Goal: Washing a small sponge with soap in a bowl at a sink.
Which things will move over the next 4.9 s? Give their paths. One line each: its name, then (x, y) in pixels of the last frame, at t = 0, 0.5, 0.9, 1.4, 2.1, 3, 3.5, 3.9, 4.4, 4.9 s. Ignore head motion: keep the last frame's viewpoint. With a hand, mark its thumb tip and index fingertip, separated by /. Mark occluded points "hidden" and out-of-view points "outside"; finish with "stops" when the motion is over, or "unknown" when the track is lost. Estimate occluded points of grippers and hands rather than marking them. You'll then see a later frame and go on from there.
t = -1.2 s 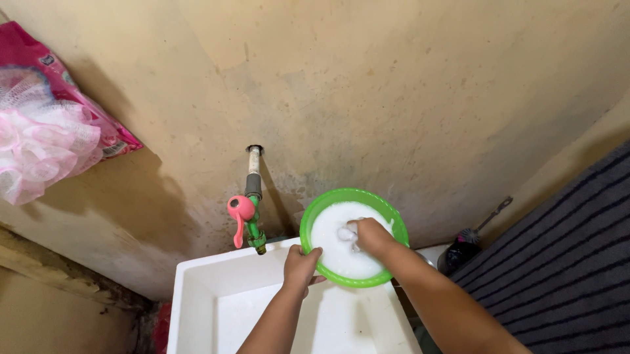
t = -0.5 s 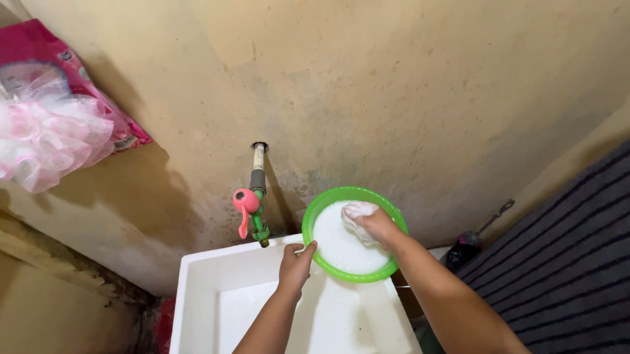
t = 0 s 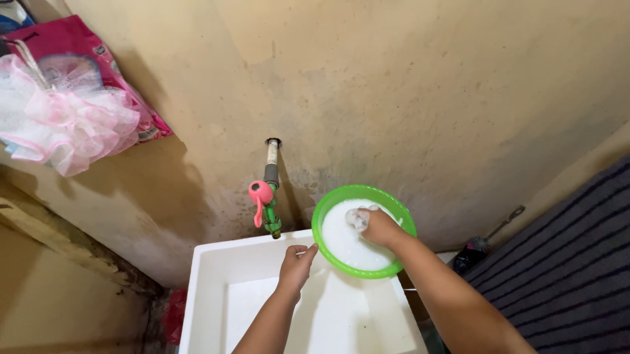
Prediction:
pink tap handle: (260, 196) (260, 196) (260, 196) (245, 190) (263, 179) stops
left hand: (316, 246)/(307, 250) (302, 252)/(293, 250) (250, 270)/(242, 263) (247, 224)/(256, 208) (217, 230)/(223, 221) (270, 240)/(277, 241) (280, 230)/(287, 225) (271, 241)/(281, 232) (259, 241)/(262, 229) (272, 247)/(281, 231)
right hand: (358, 227)/(352, 213) (356, 226)/(356, 211) (316, 234)/(310, 228) (279, 212)/(257, 223) (272, 221)/(259, 223) (272, 237)/(265, 241) (270, 211)/(268, 176) (271, 226)/(279, 200) (269, 247)/(267, 235) (276, 261)/(263, 240)

